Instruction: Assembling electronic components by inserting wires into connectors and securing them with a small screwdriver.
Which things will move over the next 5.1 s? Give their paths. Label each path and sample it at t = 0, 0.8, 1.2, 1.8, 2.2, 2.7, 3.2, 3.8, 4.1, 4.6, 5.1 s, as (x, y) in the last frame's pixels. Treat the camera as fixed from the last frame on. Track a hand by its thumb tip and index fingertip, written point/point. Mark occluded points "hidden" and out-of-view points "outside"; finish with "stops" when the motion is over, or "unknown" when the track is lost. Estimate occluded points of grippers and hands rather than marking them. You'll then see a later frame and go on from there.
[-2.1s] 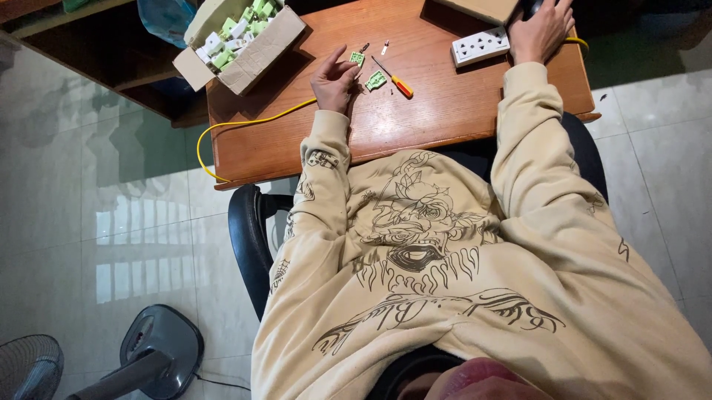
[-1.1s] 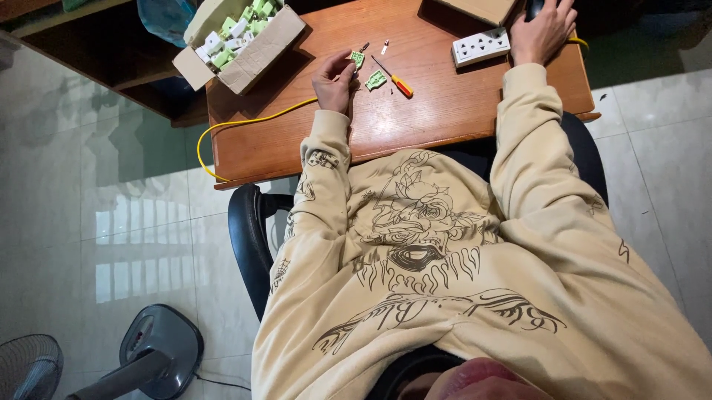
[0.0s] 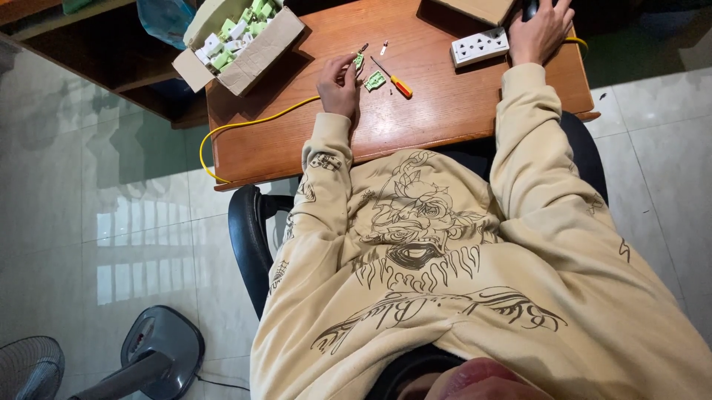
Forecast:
orange-handled screwdriver: (394, 79) (394, 79) (393, 77) (425, 49) (432, 41) (427, 43) (419, 43) (410, 58) (410, 63) (409, 70) (408, 72)
small metal plug pin: (384, 48) (384, 48) (384, 48) (384, 48) hidden hidden hidden hidden (373, 78) stops
left hand: (354, 65)/(356, 54) (360, 65)/(360, 58) (366, 63)/(366, 58) (360, 70)/(345, 42) (402, 55)/(398, 35) (402, 55)/(402, 48) (384, 83)/(376, 65) (376, 74)/(367, 62) (377, 80)/(371, 75) stops
right hand: (524, 8)/outside (428, 67)/(432, 43) (390, 77)/(396, 69) (434, 42)/(424, 52) (439, 40)/(429, 43) (433, 43)/(424, 43) (423, 44)/(416, 39) (416, 60)/(410, 54) (413, 62)/(407, 59) (414, 68)/(407, 65) (412, 70)/(406, 69)

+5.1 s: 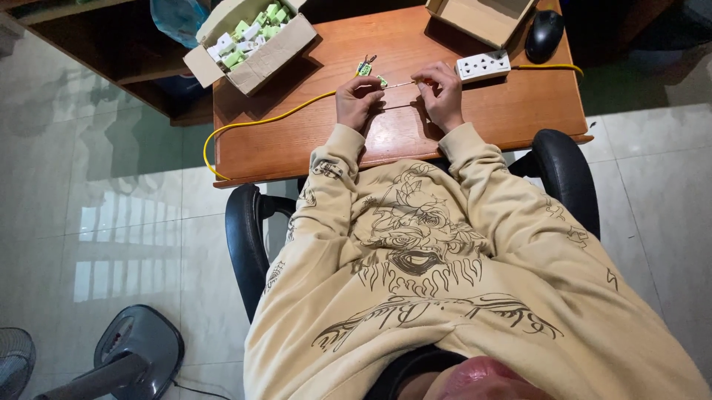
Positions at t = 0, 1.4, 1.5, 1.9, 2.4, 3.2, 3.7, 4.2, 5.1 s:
right hand: (418, 81)/(412, 79) (422, 84)/(412, 83) (421, 83)/(412, 80) (417, 78)/(423, 71) (413, 79)/(427, 76) stops

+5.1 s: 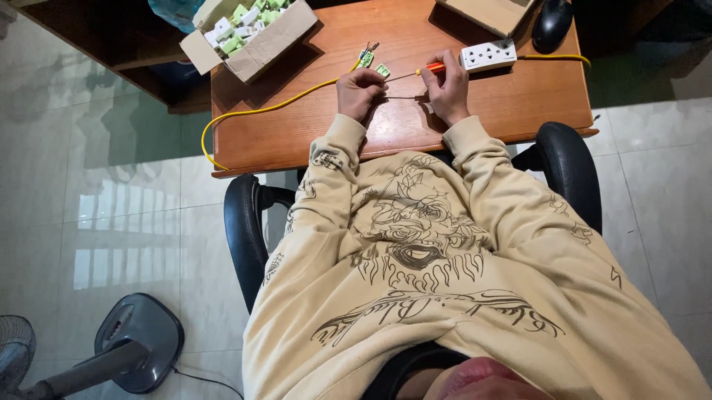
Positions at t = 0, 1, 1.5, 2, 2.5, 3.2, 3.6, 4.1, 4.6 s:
green plug casing half: (366, 58) (366, 58) (366, 58) (366, 46) (364, 40) stops
small metal plug pin: (384, 83) (383, 83) (382, 84) hidden hidden (382, 67) (386, 70) (385, 77) (386, 79)
left hand: (386, 87)/(384, 79) (389, 83)/(382, 77) (387, 85)/(376, 84) (383, 57)/(384, 49) (391, 51)/(386, 49) (382, 69)/(383, 52) (388, 73)/(387, 68) stops

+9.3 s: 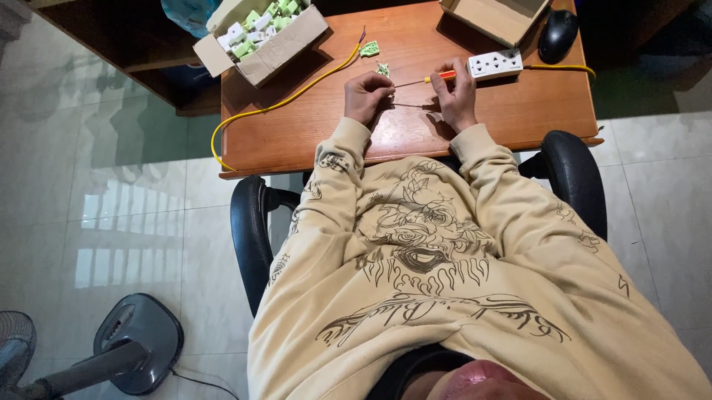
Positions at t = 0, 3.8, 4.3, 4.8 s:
orange-handled screwdriver: (427, 79) (435, 59) stops
small metal plug pin: (393, 90) (406, 77) stops
left hand: (397, 89)/(393, 85) (384, 112)/(385, 95) stops

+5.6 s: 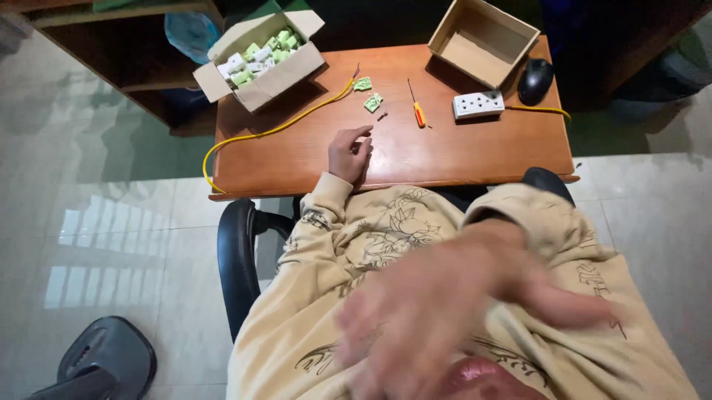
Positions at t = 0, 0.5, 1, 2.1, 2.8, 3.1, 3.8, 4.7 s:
green plug casing half: (362, 84) (362, 84) (362, 84) (362, 84) (373, 103) (374, 106) (375, 114) (384, 111)
green plug casing half: (373, 102) (373, 102) (382, 108) (383, 110) (391, 109) (391, 107) (391, 100) (395, 94)
left hand: (369, 137)/(371, 124) (376, 119)/(374, 108) (384, 118)/(383, 113) (363, 95)/(363, 84) (380, 118)/(380, 107) (388, 118)/(384, 111) (369, 117)/(372, 107) (373, 114)/(381, 103)
right hand: (460, 314)/(353, 313) (400, 130)/(402, 107) (398, 133)/(403, 115) (387, 129)/(378, 116) (396, 104)/(392, 100) (398, 104)/(399, 105) (396, 94)/(395, 96) (393, 98)/(388, 102)

